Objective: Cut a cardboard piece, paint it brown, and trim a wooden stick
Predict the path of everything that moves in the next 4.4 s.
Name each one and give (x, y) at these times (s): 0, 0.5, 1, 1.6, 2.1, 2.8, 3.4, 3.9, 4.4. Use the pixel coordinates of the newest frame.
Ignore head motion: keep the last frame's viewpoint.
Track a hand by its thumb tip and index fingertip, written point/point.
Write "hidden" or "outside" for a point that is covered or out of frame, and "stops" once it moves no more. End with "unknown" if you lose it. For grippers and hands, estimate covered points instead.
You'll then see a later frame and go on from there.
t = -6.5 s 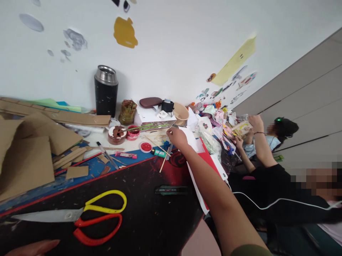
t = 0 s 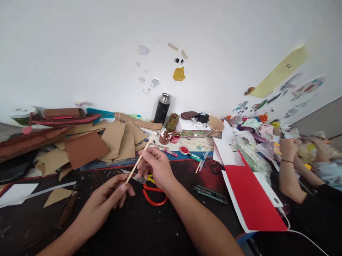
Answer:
thin wooden stick: (139, 159) (138, 162) (139, 167) (119, 198) (121, 198) (127, 190) stops
left hand: (128, 181)/(133, 179) (120, 177)/(116, 184) (118, 180)/(120, 188) (130, 186)/(126, 189) (130, 181)/(122, 189) (128, 179)/(125, 185) (133, 182)/(129, 186) (135, 178)/(128, 184) (133, 176)/(129, 182)
right hand: (142, 152)/(139, 155) (149, 153)/(147, 158) (154, 151)/(151, 157) (130, 175)/(128, 178) (128, 175)/(130, 181) (135, 168)/(129, 173) (133, 171)/(126, 177) (134, 169)/(131, 176) (136, 169)/(126, 175)

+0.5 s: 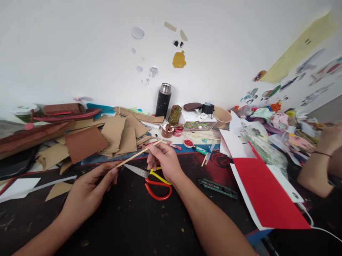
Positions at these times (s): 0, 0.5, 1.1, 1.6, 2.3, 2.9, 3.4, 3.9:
thin wooden stick: (137, 154) (138, 160) (118, 193) (119, 192) (125, 184) stops
left hand: (117, 170)/(115, 178) (117, 174)/(120, 182) (129, 180)/(126, 183) (129, 175)/(122, 183) (126, 172)/(125, 179) (131, 175)/(128, 179) (134, 171)/(127, 178) (131, 169)/(129, 176)
right hand: (148, 145)/(147, 150) (153, 143)/(151, 149) (128, 167)/(127, 172) (126, 167)/(130, 175) (133, 160)/(128, 167) (130, 163)/(124, 170) (131, 162)/(130, 169) (133, 161)/(125, 168)

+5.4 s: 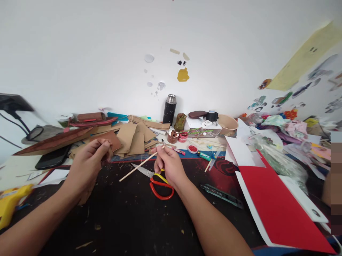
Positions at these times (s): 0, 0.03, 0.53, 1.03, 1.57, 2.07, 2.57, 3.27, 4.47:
thin wooden stick: (141, 164) (141, 164) (138, 171) (135, 174) (141, 167) (141, 168) (141, 168) (139, 162) (146, 159)
left hand: (113, 141)/(108, 153) (115, 141)/(110, 153) (130, 168)/(127, 173) (138, 169)/(134, 175) (119, 150)/(111, 158) (39, 133)/(33, 137) (84, 143)/(77, 155) (140, 164)/(139, 168) (141, 162)/(139, 168)
right hand: (157, 146)/(151, 153) (158, 145)/(152, 153) (152, 149)/(147, 157) (149, 151)/(143, 160) (155, 146)/(152, 155) (153, 148)/(150, 157) (153, 149)/(149, 156) (150, 151)/(144, 157) (157, 145)/(150, 152)

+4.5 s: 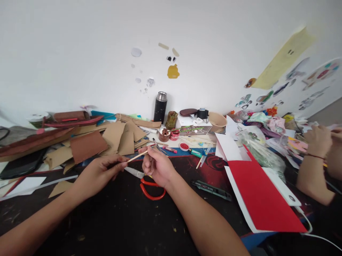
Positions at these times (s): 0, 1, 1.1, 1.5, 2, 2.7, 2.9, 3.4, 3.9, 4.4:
thin wooden stick: (135, 158) (134, 154) (132, 155) (128, 156) (129, 152) (126, 157) (124, 155) (127, 151) (128, 151) (127, 154)
left hand: (130, 162)/(128, 168) (126, 160)/(125, 162) (126, 160)/(125, 162) (125, 159)/(123, 162) (118, 155)/(117, 158) (121, 158)/(121, 157) (120, 156)/(120, 156) (118, 154)/(113, 159) (119, 155)/(116, 160) (121, 157)/(116, 162)
right hand: (147, 144)/(140, 151) (148, 142)/(140, 152) (146, 144)/(138, 153) (140, 150)/(133, 152) (151, 141)/(148, 154) (140, 152)/(141, 158) (141, 151)/(143, 156) (150, 143)/(147, 150) (151, 143)/(148, 149) (144, 148)/(144, 153)

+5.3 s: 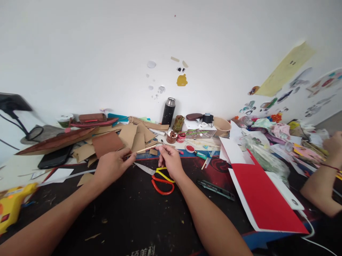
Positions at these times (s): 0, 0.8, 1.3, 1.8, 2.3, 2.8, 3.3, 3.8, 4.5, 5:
thin wooden stick: (142, 150) (142, 157) (143, 157) (143, 155) (141, 151) (140, 147) (139, 148) (141, 146) (140, 144) (139, 145)
left hand: (134, 153)/(131, 158) (140, 158)/(136, 166) (139, 158)/(134, 164) (141, 157)/(138, 160) (137, 152)/(135, 154) (133, 147)/(131, 144) (133, 145)/(130, 146) (130, 142)/(126, 146) (128, 141)/(123, 143) (128, 140)/(124, 143)

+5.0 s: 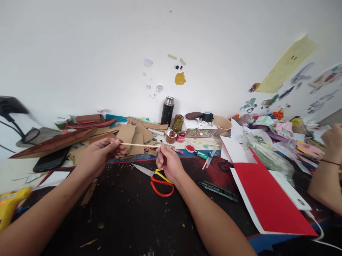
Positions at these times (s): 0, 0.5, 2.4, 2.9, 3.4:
thin wooden stick: (136, 145) (130, 136) (139, 145) (136, 148) (135, 146)
left hand: (124, 141)/(122, 144) (115, 135)/(113, 140) unknown
right hand: (162, 144)/(158, 151) (163, 144)/(164, 153) (156, 146)/(156, 154) stops

